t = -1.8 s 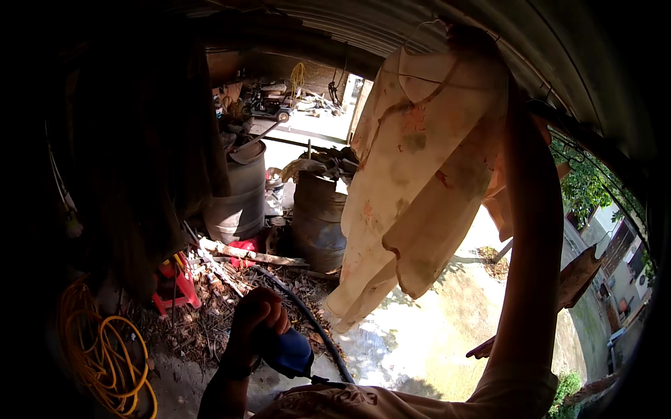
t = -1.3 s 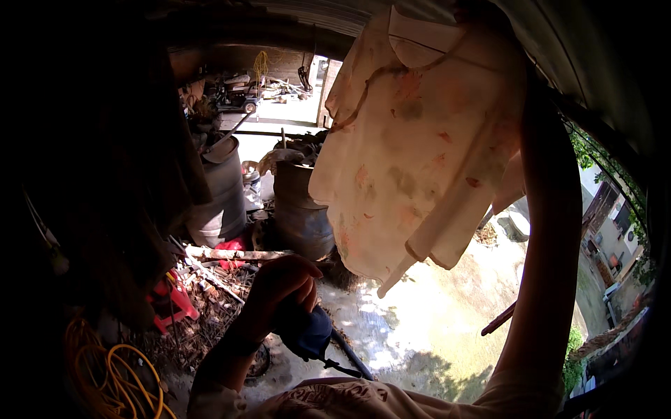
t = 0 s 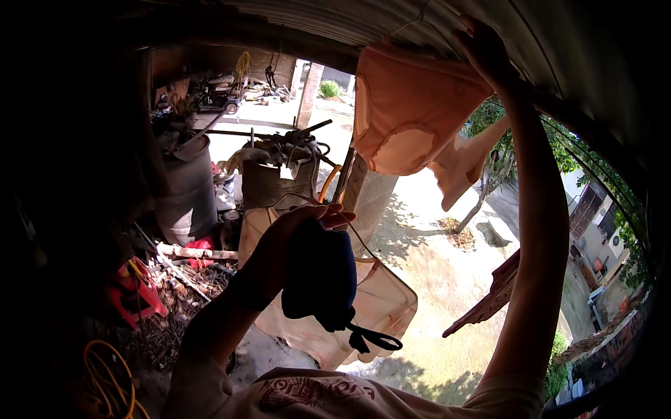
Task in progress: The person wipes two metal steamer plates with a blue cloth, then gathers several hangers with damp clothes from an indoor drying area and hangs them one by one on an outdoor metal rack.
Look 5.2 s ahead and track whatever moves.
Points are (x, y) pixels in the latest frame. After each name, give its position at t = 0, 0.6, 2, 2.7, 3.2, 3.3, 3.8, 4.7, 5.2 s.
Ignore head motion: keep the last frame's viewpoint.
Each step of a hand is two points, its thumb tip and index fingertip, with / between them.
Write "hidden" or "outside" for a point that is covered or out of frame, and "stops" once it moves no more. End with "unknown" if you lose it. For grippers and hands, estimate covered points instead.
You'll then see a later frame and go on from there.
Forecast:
blue cloth with black trim: (320, 274) (288, 295) (343, 292) (325, 284) (260, 306) (259, 319) (298, 326) (449, 338) (448, 334)
cream floral shirt on white hanger: (362, 309) (328, 331) (295, 230) (287, 298) (190, 249) (197, 245) (293, 380) (473, 369) (428, 285)
pink underwear on white hanger: (414, 107) (397, 83) (377, 318) (363, 296) (331, 321) (330, 333) (353, 347) (446, 357) (447, 358)
pale pink bra on blue hanger: (461, 166) (461, 166) (450, 148) (362, 103) (260, 135) (281, 166) (358, 320) (493, 319) (489, 322)
brown lettered shirt on hanger: (497, 288) (497, 288) (497, 288) (497, 288) (497, 288) (497, 288) (497, 288) (525, 268) (517, 249)
left hand: (313, 211)/(339, 210) (282, 230)/(305, 214) (335, 237)/(344, 220) (318, 234)/(330, 223) (249, 247)/(270, 231) (258, 248)/(284, 236) (287, 269)/(318, 263) (452, 294)/(455, 284) (454, 294)/(458, 286)
right hand: (450, 27)/(454, 19) (426, 25)/(426, 38) (485, 72)/(495, 81) (421, 11)/(419, 21) (362, 17)/(355, 12) (377, 64)/(370, 56) (371, 299)/(366, 275) (561, 190)/(559, 193) (566, 178)/(567, 170)

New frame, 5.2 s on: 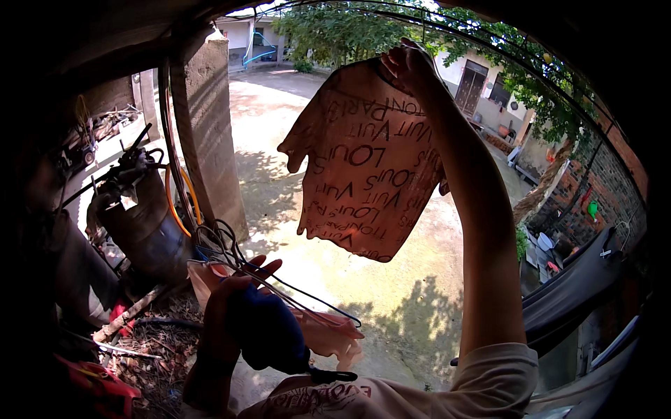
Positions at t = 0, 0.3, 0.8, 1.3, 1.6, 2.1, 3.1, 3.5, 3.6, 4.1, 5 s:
blue cloth with black trim: (268, 331) (260, 317) (315, 303) (386, 336) (441, 346) (440, 371) (451, 368) (447, 336) (442, 325) (412, 238) (351, 153)
cream floral shirt on white hanger: (204, 285) (197, 269) (268, 326) (413, 374) (459, 372) (424, 307) (399, 335) (408, 292) (402, 282) (377, 205) (325, 137)
pink underwear on white hanger: (327, 333) (315, 329) (267, 237) hidden hidden hidden hidden hidden hidden hidden hidden
pale pink bra on blue hanger: (299, 309) (289, 299) (280, 227) (379, 253) hidden hidden (428, 303) (425, 274) (419, 265) (391, 192) (331, 131)
brown lettered shirt on hanger: (367, 162) (370, 218) (347, 318) (478, 367) (526, 369) (507, 382) (487, 382) (487, 337) (480, 323) (428, 214) (367, 130)
dark gray T-shirt on white hanger: (566, 293) (566, 293) (566, 293) (566, 293) (566, 293) (578, 292) (420, 301) (420, 284) (416, 278) (393, 215) (351, 164)
left hand: (243, 281)/(262, 260) (237, 264)/(266, 248) (312, 248)/(338, 235) (396, 283)/(416, 268) (438, 302)/(457, 283) (451, 329)/(459, 311) (465, 330)/(469, 317) (451, 299)/(454, 290) (443, 288)/(447, 280) (410, 212)/(418, 208) (344, 139)/(345, 139)
right hand: (403, 51)/(403, 43) (401, 89)/(388, 79) (350, 248)/(341, 237) (422, 292)/(431, 291) (593, 237)/(607, 221) (634, 217)/(629, 210) (477, 332)/(469, 323) (468, 305)/(460, 298) (460, 296)/(452, 289) (429, 226)/(422, 222) (353, 145)/(348, 145)

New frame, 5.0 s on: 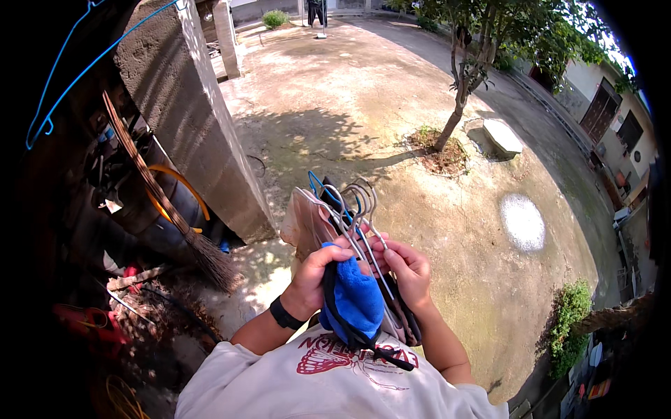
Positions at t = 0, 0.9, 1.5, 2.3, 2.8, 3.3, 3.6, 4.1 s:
blue cloth with black trim: (352, 300) (359, 83) (343, 50) (342, 32) (347, 27) (361, 19) (367, 18) (370, 15)
cream floral shirt on white hanger: (302, 225) (338, 65) (326, 40) (348, 33) (349, 24) (363, 15) stops
pale pink bra on blue hanger: (330, 204) (345, 58) (331, 37) hidden hidden (365, 16) (367, 15) (367, 11)
brown lettered shirt on hanger: (396, 312) (375, 84) (357, 50) (352, 35) (358, 32) (366, 21) (371, 18) (374, 15)
dark gray T-shirt on white hanger: (383, 267) (373, 90) (353, 60) (349, 36) (354, 35) (367, 24) (371, 23) (374, 20)
left hand: (347, 253)/(373, 231) (354, 68)/(364, 69) (339, 40)/(342, 43) (342, 25)/(346, 28) (348, 21)/(351, 24) (362, 15)/(366, 18) (366, 15)/(370, 17) (368, 12)/(371, 13)
right hand: (389, 252)/(378, 243) (373, 83)/(368, 82) (350, 50)/(346, 50) (349, 31)/(347, 32) (354, 25)/(353, 25) (366, 21)/(366, 21) (371, 20)/(370, 20) (373, 17)/(372, 17)

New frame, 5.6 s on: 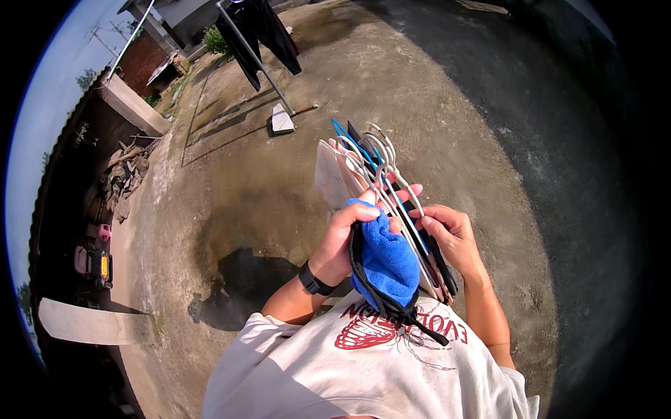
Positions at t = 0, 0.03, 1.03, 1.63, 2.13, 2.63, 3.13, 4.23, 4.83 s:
blue cloth with black trim: (385, 262) (385, 241) (360, 5) outside outside outside outside outside outside
cream floral shirt on white hanger: (335, 178) (339, 160) outside outside outside outside outside outside outside
pale pink bra on blue hanger: (362, 162) (363, 145) outside outside outside outside outside outside outside
brown lettered shirt on hanger: (432, 274) (433, 251) outside outside outside outside outside outside outside
dark gray T-shirt on white hanger: (421, 236) (422, 209) outside outside outside outside outside outside outside
left hand: (372, 207)/(399, 177) (373, 185)/(398, 160) outside outside outside outside outside outside outside
right hand: (423, 222)/(414, 216) (422, 206)/(413, 201) (373, 10)/(368, 10) outside outside outside outside outside outside

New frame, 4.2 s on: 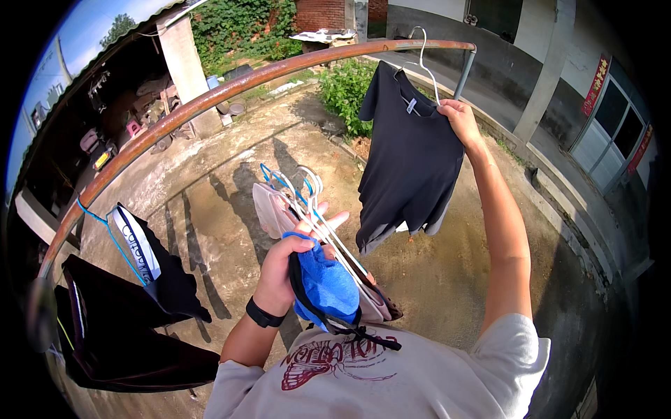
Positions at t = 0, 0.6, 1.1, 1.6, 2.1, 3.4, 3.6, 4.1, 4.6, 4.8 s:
blue cloth with black trim: (325, 288) (363, 220) (373, 192) (374, 181) (375, 196) (354, 220) (348, 217) (325, 216) (305, 234) (296, 235)
cream floral shirt on white hanger: (278, 213) (315, 167) (325, 150) (324, 149) (413, 213) (401, 231) (398, 230) (376, 234) (369, 246) (359, 257)
pink underwear on white hanger: hidden hidden hidden hidden (424, 198) (414, 220) (409, 220) (387, 214) (371, 230) (365, 234)
pale pink bra on blue hanger: (304, 204) (326, 181) (330, 152) (341, 146) (364, 174) (359, 199) (355, 196) (357, 201) (348, 214) (330, 209)
brown lettered shirt on hanger: (372, 293) (411, 220) (411, 201) (427, 192) (430, 193) (382, 149) (388, 145) (380, 147) stops
dark gray T-shirt on white hanger: (407, 162) (423, 138) (428, 122) stops
left hand: (305, 247)/(326, 211) (346, 181)/(355, 160) (361, 153)/(367, 138) (363, 142)/(370, 130) (362, 152)/(376, 146) (337, 180)/(349, 162) (330, 176)/(345, 160) (305, 174)/(321, 158) (280, 188)/(300, 168) (272, 193)/(292, 174)
right hand: (439, 111)/(434, 113) (443, 93)/(441, 90) (377, 157)/(372, 169) (382, 144)/(374, 151) (384, 151)/(381, 162) (395, 83)/(393, 86) (395, 90)/(395, 84) (337, 170)/(335, 176) (334, 144)/(333, 149) (334, 132)/(332, 138)

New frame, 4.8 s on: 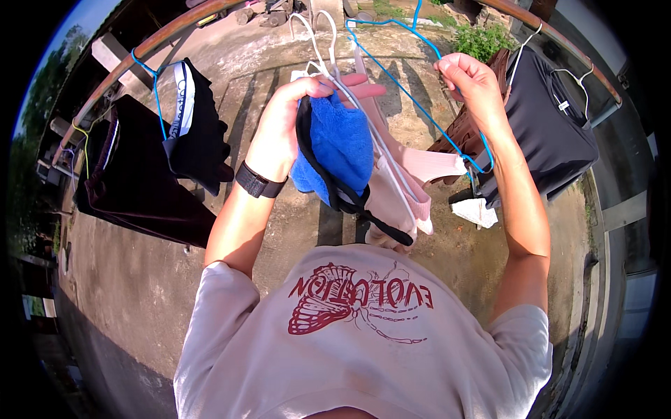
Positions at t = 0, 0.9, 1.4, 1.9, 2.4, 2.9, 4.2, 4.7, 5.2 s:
blue cloth with black trim: (332, 150) (315, 184) (344, 240) (374, 254) (410, 217) (448, 221) (366, 253) (384, 264) (422, 229)
cream floral shirt on white hanger: (386, 215) (327, 178) (271, 162) (291, 190) (327, 180) (405, 188) (312, 199) (339, 211) (449, 241)
pink underwear on white hanger: (409, 194) (387, 205) (406, 244) (436, 249) (463, 207) (485, 216) (338, 87) (313, 93) (313, 93)
pale pink bra on blue hanger: (398, 147) (347, 110) (315, 87) (260, 118) (271, 123) stops
left hand: (324, 90)/(366, 84) (300, 131)/(338, 112) (331, 185)/(361, 155) (369, 203)/(399, 170) (411, 173)/(427, 146) (465, 176)/(481, 169) (381, 211)/(393, 214) (410, 221)/(430, 219) (453, 185)/(473, 184)
right hand: (438, 65)/(433, 71) (375, 21)/(371, 26) (288, 25)/(288, 30) (225, 56)/(227, 62) (441, 147)/(436, 162) (485, 175)/(475, 173) (328, 26)/(322, 34) (430, 158)/(426, 186) (490, 206)/(478, 216)

